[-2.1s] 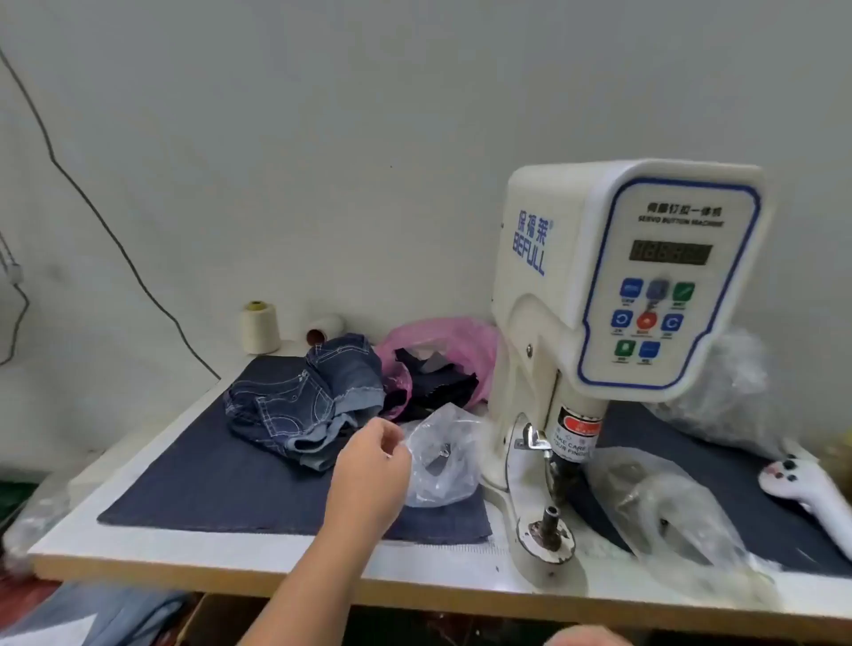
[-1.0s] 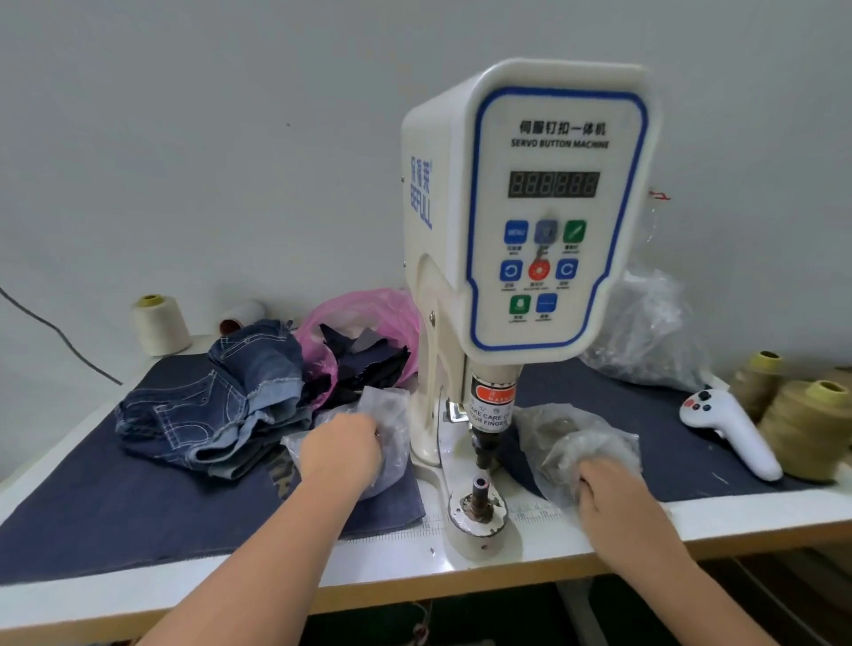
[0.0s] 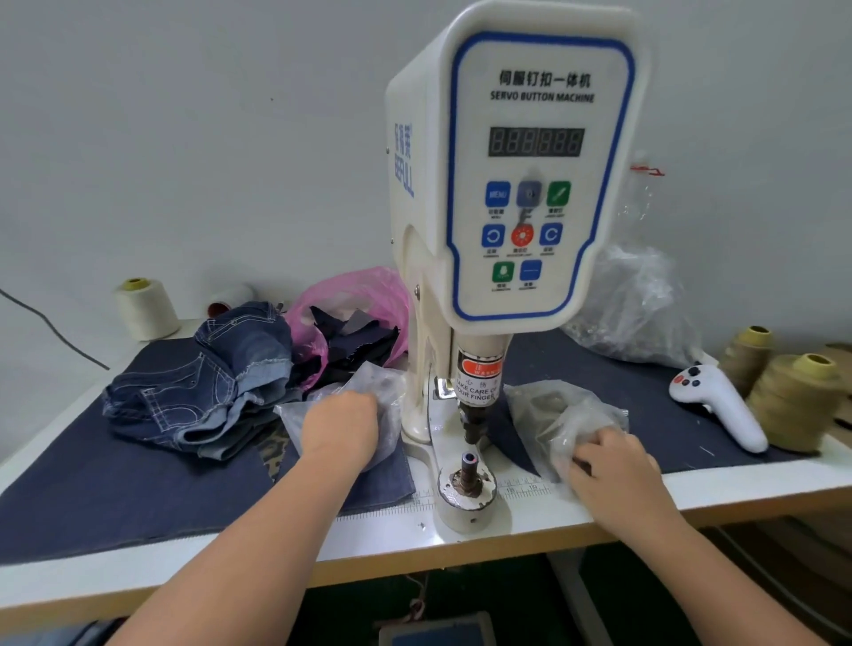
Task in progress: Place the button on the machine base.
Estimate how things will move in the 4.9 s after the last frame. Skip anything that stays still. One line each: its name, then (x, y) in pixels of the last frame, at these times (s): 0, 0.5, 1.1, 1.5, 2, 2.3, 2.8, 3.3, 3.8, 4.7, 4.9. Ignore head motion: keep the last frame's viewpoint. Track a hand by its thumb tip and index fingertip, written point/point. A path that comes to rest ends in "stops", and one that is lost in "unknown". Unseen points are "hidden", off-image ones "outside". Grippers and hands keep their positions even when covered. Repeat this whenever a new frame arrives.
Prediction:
small silver button tack: hidden hidden hidden (365, 406) (393, 418) (415, 427) (433, 437) (451, 446) (472, 454) stops
left hand: (362, 418)/(358, 421) (352, 417)/(357, 409) (356, 402)/(351, 412) (358, 406)/(359, 405) (387, 415)/(385, 410) (402, 412)/(398, 399) (432, 446)/(462, 436) (452, 449)/(457, 447) (468, 452)/(473, 445) (459, 453)/(469, 447) (464, 455)/(475, 453)
right hand: (564, 452)/(561, 466) (572, 459)/(574, 474) (580, 448)/(581, 469) (581, 446)/(586, 468) (586, 440)/(583, 458) (582, 431)/(569, 447) (570, 502)/(562, 515) (551, 519)/(540, 525) (549, 526)/(543, 540) (473, 444)/(478, 453) (470, 447)/(479, 462)

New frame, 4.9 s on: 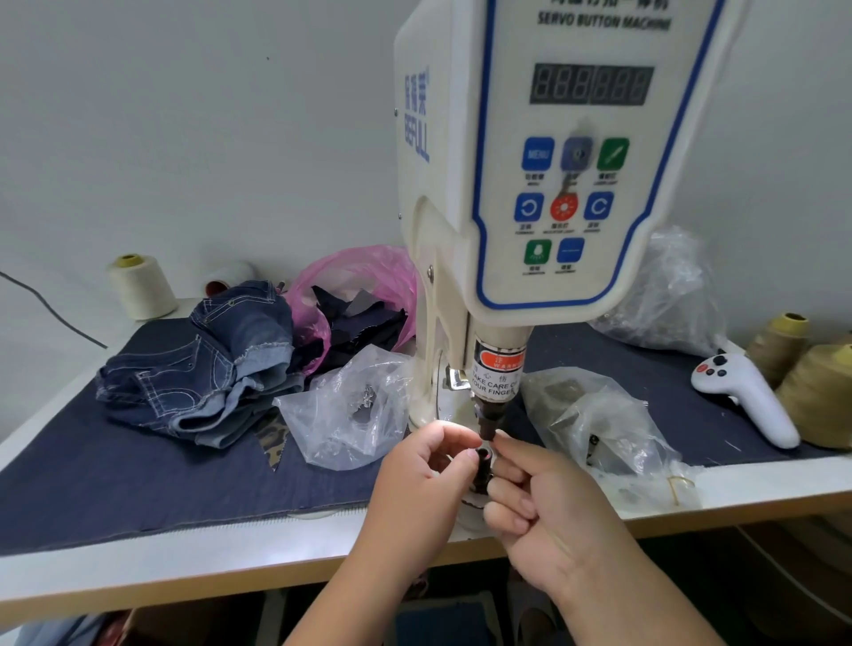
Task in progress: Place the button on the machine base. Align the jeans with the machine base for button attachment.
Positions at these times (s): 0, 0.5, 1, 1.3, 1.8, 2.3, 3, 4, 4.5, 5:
blue denim shorts: (204, 368) (204, 368) (204, 368) (204, 368) (204, 368) (194, 364) (200, 328) hidden hidden outside
left hand: (478, 450)/(490, 449) (478, 458)/(492, 450) (447, 446)/(458, 440) (436, 442)/(447, 433) (330, 370)/(344, 359) (262, 370)/(245, 337) (180, 311)/(170, 303) unknown
right hand: (485, 442)/(496, 458) (489, 450)/(490, 451) (508, 451)/(479, 439) (514, 452)/(481, 431) (509, 464)/(478, 449) (474, 522)/(459, 516) (437, 536)/(422, 528) unknown

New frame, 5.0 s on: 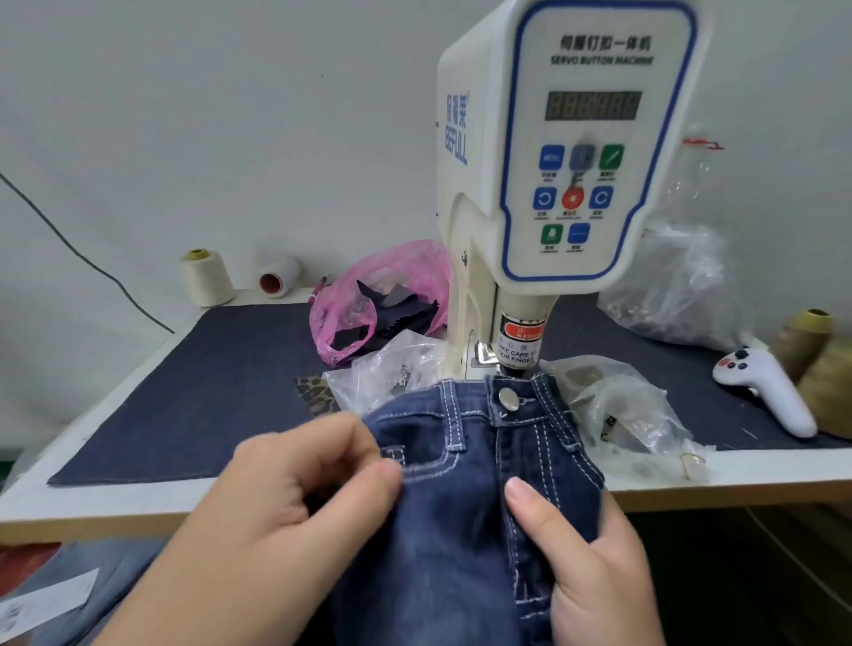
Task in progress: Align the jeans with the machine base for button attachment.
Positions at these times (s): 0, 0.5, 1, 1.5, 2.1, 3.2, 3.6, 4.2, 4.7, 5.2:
blue denim shorts: (459, 513) (552, 522) (583, 535) (548, 539) (588, 537) (568, 592) (578, 564) (591, 563) (509, 550) (564, 582)
left hand: (408, 494)/(377, 515) (529, 538)/(500, 524) (543, 556)/(536, 553) (510, 546)/(504, 534) (519, 540)/(536, 523) (573, 544)/(589, 539) (543, 561)/(554, 461) (561, 537)/(568, 506) (477, 487)/(508, 451) (558, 526)/(555, 456)
right hand: (509, 510)/(523, 439) (543, 576)/(568, 486) (612, 472)/(562, 455) (542, 528)/(501, 486) (609, 478)/(528, 458) (580, 586)/(517, 551) (619, 580)/(549, 504) (626, 571)/(564, 482) (585, 614)/(535, 533) (598, 514)/(542, 443)

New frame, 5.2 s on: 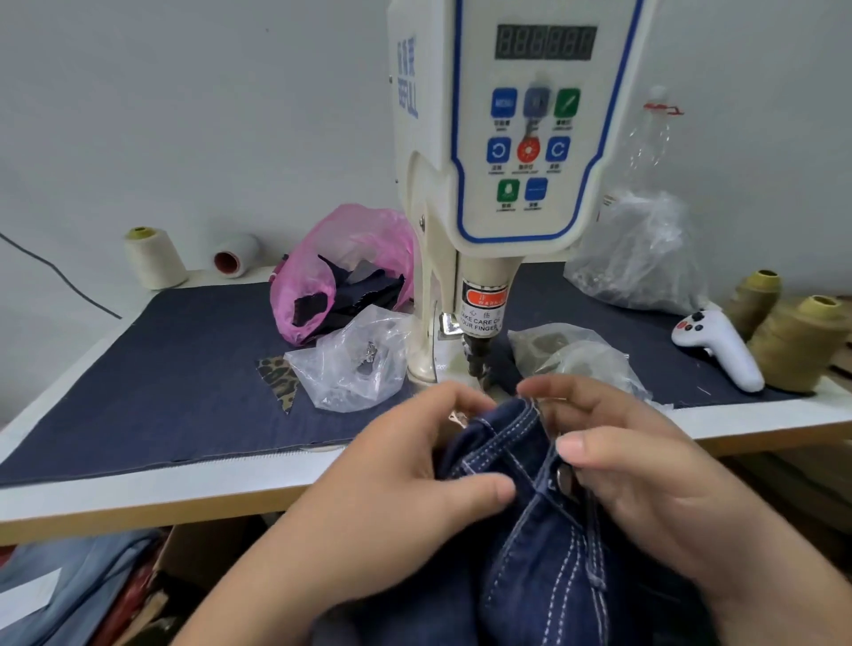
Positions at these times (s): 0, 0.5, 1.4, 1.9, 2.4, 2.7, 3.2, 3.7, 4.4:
blue denim shorts: (519, 546) (551, 528) (537, 551) (460, 539) (487, 541) (507, 540) (490, 546) (539, 522) (495, 466)
left hand: (520, 490)/(517, 421) (473, 478)/(491, 368) (499, 546)/(448, 562) (473, 477)/(429, 509) (454, 481)/(464, 463) (496, 508)/(505, 482) (511, 502)/(583, 473) (468, 519)/(496, 481) (447, 393)/(455, 398)
right hand: (560, 475)/(507, 409) (584, 455)/(485, 411) (515, 481)/(469, 469) (517, 562)/(484, 554) (506, 548)/(495, 524) (539, 555)/(545, 556) (513, 574)/(452, 450) (537, 479)/(517, 436) (493, 389)/(479, 375)

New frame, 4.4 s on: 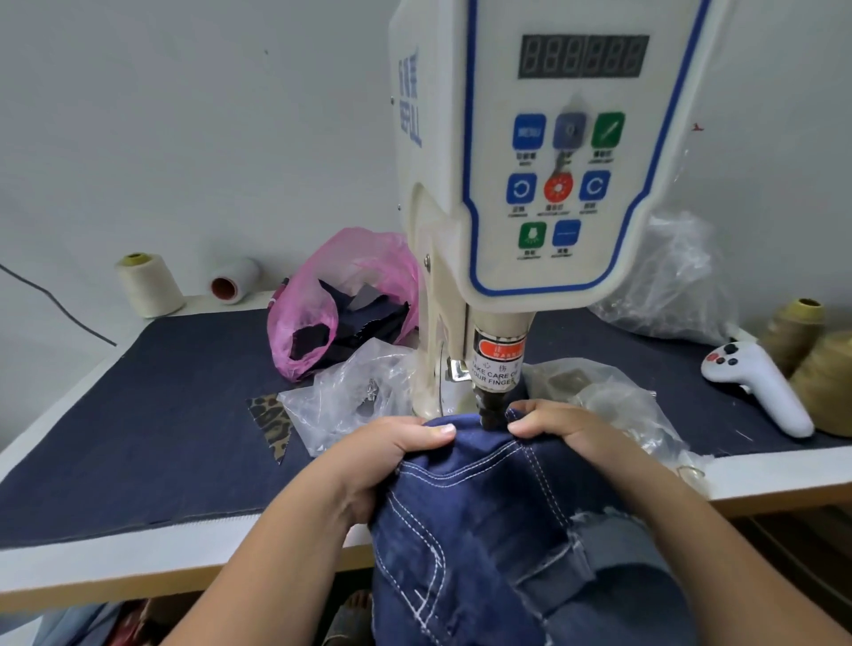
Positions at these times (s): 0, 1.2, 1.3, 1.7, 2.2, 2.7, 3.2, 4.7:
blue denim shorts: (513, 533) (494, 533) (496, 529) (495, 532) stops
left hand: (457, 448)/(465, 447) (458, 438)/(463, 422) stops
right hand: (509, 441)/(492, 420) (489, 422)/(506, 391) (492, 422)/(509, 394) (497, 427)/(514, 407) stops

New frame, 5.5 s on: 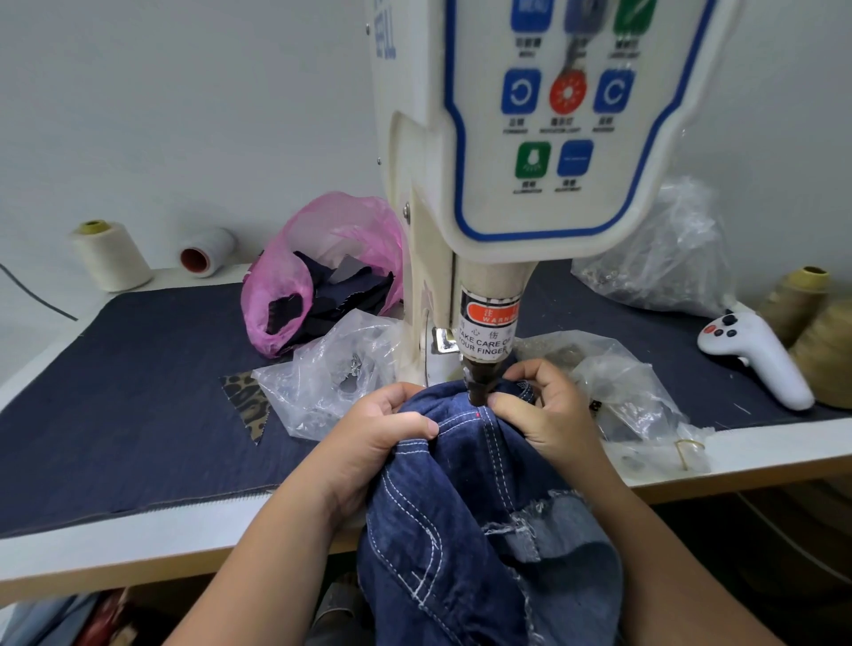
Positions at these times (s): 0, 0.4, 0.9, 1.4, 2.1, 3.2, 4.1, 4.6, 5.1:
blue denim shorts: (482, 519) (484, 522) (484, 522) (484, 522) (485, 524) (483, 522) (484, 523) (484, 519) (490, 546)
small brass button cap: hidden hidden hidden hidden hidden hidden (476, 418) (476, 418) (505, 471)
left hand: (439, 435)/(451, 403) (438, 434)/(453, 402) (438, 435)/(452, 402) (439, 433)/(454, 401) (439, 437)/(453, 401) (439, 434)/(454, 402) (436, 438)/(450, 405) (438, 434)/(452, 402) (439, 480)/(469, 434)
right hand: (484, 398)/(500, 380) (484, 398)/(501, 381) (484, 398)/(501, 383) (484, 398)/(502, 380) (485, 398)/(502, 381) (485, 398)/(502, 381) (483, 397)/(501, 382) (486, 397)/(501, 381) (509, 443)/(519, 416)

